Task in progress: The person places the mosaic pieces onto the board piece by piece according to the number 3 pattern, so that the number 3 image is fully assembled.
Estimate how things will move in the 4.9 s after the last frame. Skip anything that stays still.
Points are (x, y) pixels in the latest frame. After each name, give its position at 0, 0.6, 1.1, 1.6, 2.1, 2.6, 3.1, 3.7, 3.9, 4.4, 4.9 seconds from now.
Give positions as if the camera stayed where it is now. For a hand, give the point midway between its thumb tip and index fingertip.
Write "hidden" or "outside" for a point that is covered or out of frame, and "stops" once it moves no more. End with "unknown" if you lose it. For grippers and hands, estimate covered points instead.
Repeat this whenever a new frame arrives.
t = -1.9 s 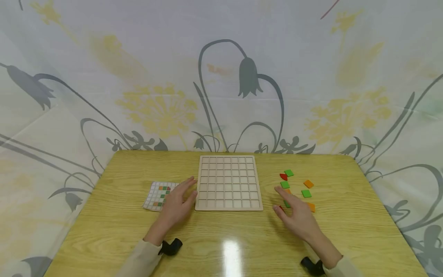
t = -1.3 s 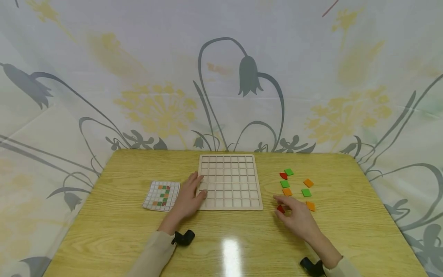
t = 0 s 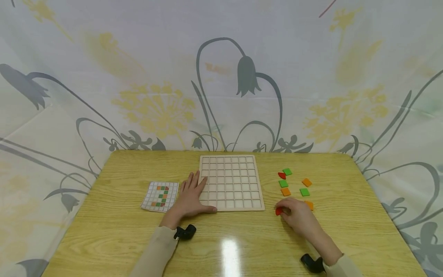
red quarter-circle mosaic piece: (279, 211) (278, 207) (270, 197) (261, 184) (249, 169) (241, 161) (240, 162) (238, 165) stops
right hand: (279, 211) (278, 207) (270, 197) (259, 184) (248, 170) (240, 162) (239, 163) stops

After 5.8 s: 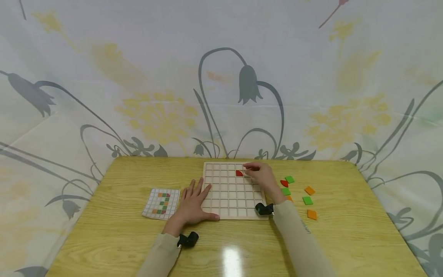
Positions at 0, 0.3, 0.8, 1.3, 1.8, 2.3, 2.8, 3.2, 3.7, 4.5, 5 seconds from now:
green square mosaic piece: (291, 210) (291, 210) (291, 210) (291, 210) (291, 210) (291, 210) (292, 211) (292, 212) (291, 212) (275, 199) (263, 188)
right hand: (245, 169) (253, 171) (270, 181) (286, 195) (290, 207) (290, 210) (290, 211) (290, 213) (289, 212) (274, 198) (262, 188)

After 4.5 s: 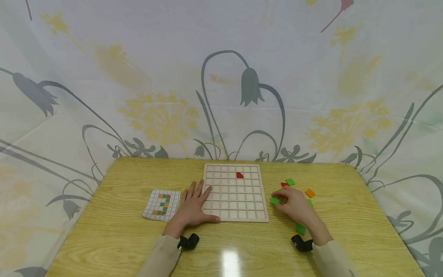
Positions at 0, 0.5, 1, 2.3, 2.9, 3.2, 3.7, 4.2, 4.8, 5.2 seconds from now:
green square mosaic piece: (276, 201) (263, 190) (249, 184) (234, 175) stops
right hand: (275, 200) (263, 190) (249, 184) (234, 174) (232, 174) (232, 174) (232, 174) (232, 174) (234, 174) (241, 169)

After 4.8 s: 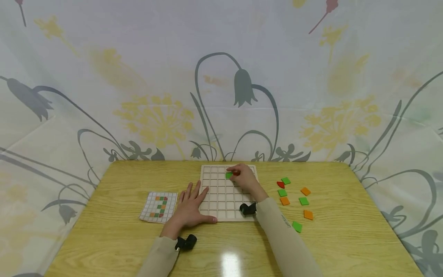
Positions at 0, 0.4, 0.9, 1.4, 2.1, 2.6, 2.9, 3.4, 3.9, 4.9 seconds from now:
orange square mosaic piece: (284, 201) (284, 201) (284, 201) (284, 201) (284, 201) (286, 204) (286, 204) (285, 202) (279, 198) (260, 188)
right hand: (230, 174) (237, 169) (257, 171) (275, 183) (286, 201) (286, 204) (286, 204) (285, 202) (279, 197) (260, 188)

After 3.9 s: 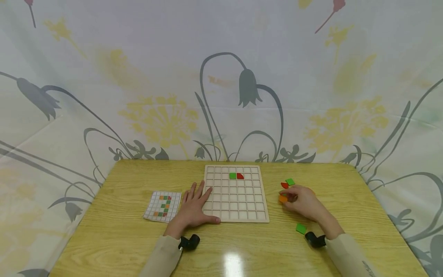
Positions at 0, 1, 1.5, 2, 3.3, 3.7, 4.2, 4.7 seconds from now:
orange square mosaic piece: (283, 199) (264, 188) (252, 183) (239, 177) (226, 176) stops
right hand: (283, 198) (264, 189) (251, 183) (238, 177) (227, 175) (226, 175) (228, 173) (242, 167)

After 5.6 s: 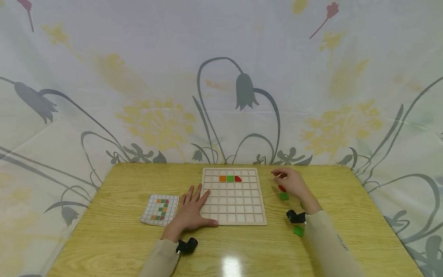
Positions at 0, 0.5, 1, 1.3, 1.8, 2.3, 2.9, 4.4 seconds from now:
green square mosaic piece: (284, 196) (284, 196) (285, 197) (285, 197) (285, 197) (282, 190) (262, 187) (239, 185)
right hand: (274, 175) (284, 190) (285, 197) (284, 198) (286, 198) (281, 191) (263, 187) (239, 185)

